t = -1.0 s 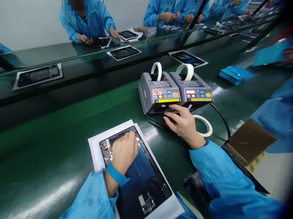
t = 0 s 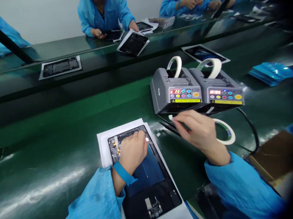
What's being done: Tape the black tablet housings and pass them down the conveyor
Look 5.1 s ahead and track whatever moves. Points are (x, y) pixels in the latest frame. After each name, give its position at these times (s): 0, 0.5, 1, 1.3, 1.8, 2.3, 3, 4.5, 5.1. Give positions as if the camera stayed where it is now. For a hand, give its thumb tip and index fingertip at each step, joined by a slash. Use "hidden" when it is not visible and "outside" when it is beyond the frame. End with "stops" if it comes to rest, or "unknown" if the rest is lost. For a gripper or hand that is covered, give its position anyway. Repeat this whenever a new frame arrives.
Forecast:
small white tape piece: (171, 117) (150, 130) (146, 133) stops
black tweezers: (169, 128) (169, 128) (169, 128) (169, 128) (169, 128) (169, 128) (169, 128) (169, 128) (179, 126)
right hand: (173, 120)/(171, 119) (155, 134)/(151, 132) (150, 134)/(148, 134) (150, 134)/(148, 135) (149, 135)/(147, 136) (149, 136)/(147, 136) (149, 138)/(147, 138) (157, 142)/(151, 137) (181, 130)/(179, 125)

